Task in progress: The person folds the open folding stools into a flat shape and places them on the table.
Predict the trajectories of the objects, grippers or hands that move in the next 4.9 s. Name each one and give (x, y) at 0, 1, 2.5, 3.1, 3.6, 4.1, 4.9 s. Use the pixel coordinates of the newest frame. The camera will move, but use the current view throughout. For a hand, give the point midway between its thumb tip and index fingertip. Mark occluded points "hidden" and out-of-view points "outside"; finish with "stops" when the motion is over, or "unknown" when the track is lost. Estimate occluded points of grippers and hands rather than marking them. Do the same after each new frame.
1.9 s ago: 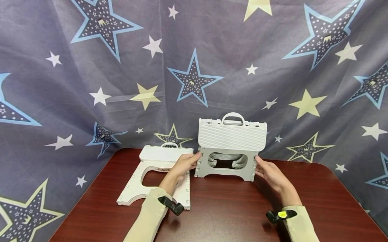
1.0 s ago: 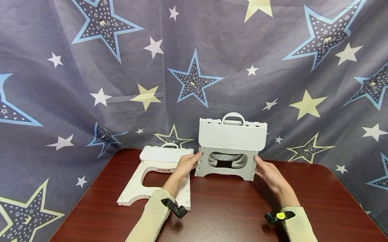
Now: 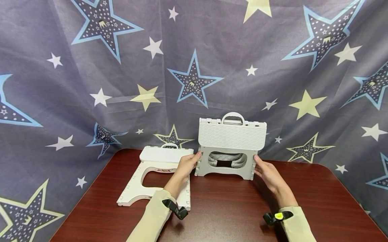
left hand: (197, 156) (197, 155) (194, 149) stops

